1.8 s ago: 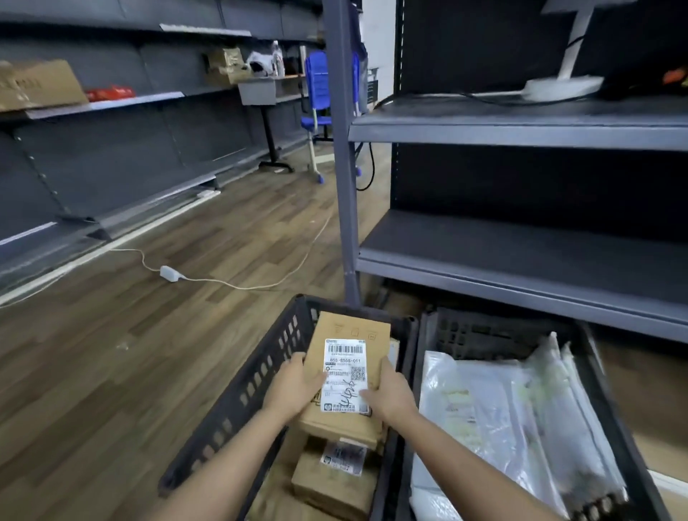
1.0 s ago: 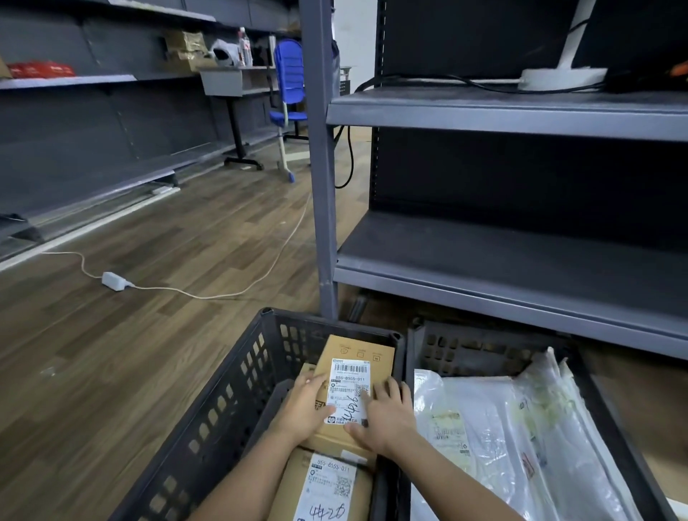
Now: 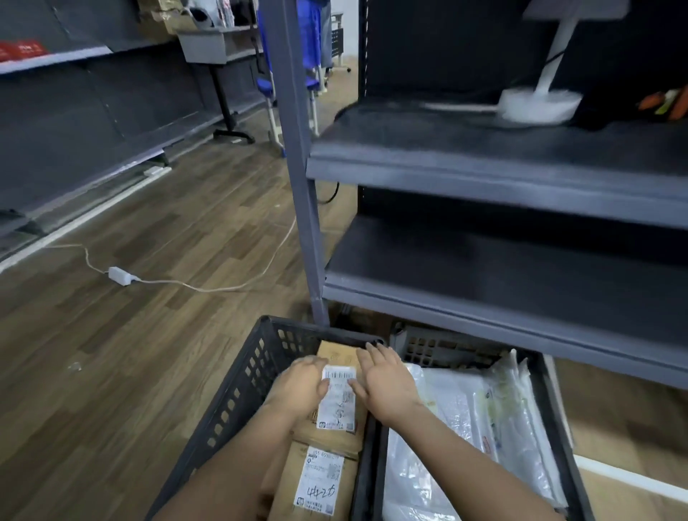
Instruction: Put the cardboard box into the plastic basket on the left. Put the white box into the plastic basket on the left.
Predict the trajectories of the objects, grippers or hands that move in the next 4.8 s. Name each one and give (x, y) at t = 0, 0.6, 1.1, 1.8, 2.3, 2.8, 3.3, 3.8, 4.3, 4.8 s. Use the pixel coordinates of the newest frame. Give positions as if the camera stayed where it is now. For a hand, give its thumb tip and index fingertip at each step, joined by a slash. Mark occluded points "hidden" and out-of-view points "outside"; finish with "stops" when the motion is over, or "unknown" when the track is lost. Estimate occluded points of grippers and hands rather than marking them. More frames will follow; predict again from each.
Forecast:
small white box: hidden outside outside hidden hidden hidden hidden hidden (348, 340) (302, 507)

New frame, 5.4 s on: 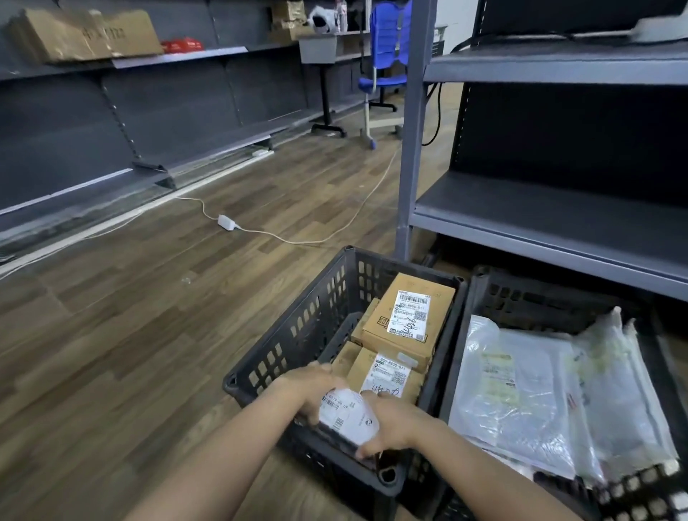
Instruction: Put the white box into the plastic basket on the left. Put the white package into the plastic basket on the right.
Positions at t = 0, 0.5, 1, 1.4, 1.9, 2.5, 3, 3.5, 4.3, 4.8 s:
small white box: (347, 417) (345, 437) (342, 445) (345, 445) (354, 403) hidden hidden hidden hidden hidden
left hand: (311, 418)/(349, 386) (325, 435)/(340, 407) (321, 440)/(329, 410) (324, 440)/(332, 415) (358, 318)/(362, 327) unknown
right hand: (356, 454)/(359, 395) (372, 453)/(360, 411) (380, 450)/(354, 442) (378, 453)/(352, 441) (406, 311)/(398, 313) unknown

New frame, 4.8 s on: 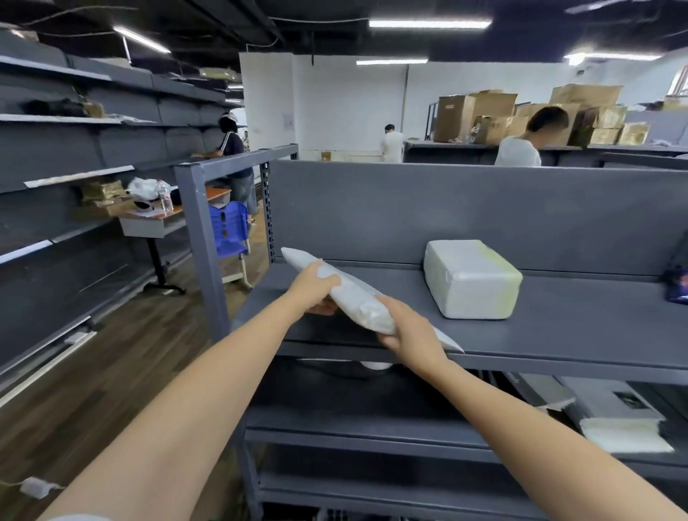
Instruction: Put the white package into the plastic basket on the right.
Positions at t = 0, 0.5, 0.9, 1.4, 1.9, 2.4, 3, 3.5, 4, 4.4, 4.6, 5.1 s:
white plastic mailer package: (360, 301) (430, 346) (449, 475) outside outside outside outside outside outside outside outside outside
left hand: (337, 275)/(325, 260) (340, 320)/(300, 316) (352, 400)/(339, 398) (389, 433)/(382, 409) (351, 472)/(292, 433) outside/(330, 503) outside outside outside outside outside outside
right hand: (380, 331)/(374, 293) (492, 319)/(491, 296) (544, 393)/(528, 387) (469, 461)/(463, 403) (461, 471)/(459, 433) outside/(443, 503) outside outside outside outside outside outside

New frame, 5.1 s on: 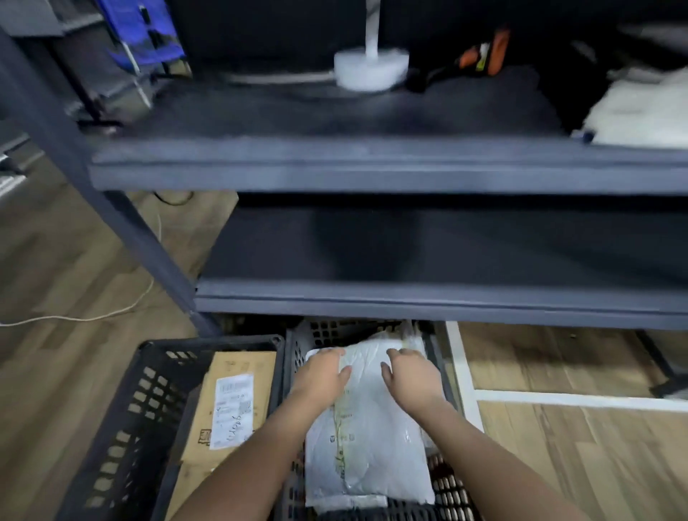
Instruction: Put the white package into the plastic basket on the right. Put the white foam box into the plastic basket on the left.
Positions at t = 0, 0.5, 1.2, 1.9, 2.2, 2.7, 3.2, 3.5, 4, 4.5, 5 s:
left hand: (348, 360)/(342, 344) outside/(296, 9) unknown
right hand: (385, 356)/(390, 353) outside unknown

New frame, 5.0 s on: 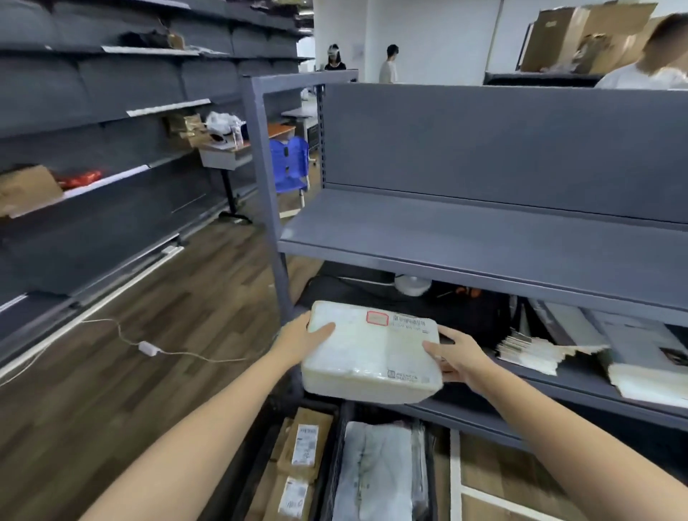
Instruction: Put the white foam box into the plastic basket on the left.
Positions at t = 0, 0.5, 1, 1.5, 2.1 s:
white foam box: (372, 352) (289, 409) (260, 458) (230, 495) (237, 511)
left hand: (334, 320)/(327, 313) (263, 391)/(245, 391) (239, 454)/(216, 449) (211, 503)/(187, 518) (225, 520)/outside
right hand: (424, 347)/(423, 329) (325, 403)/(334, 383) (286, 432)/(284, 422) (245, 450)/(240, 441) (245, 478)/(242, 456)

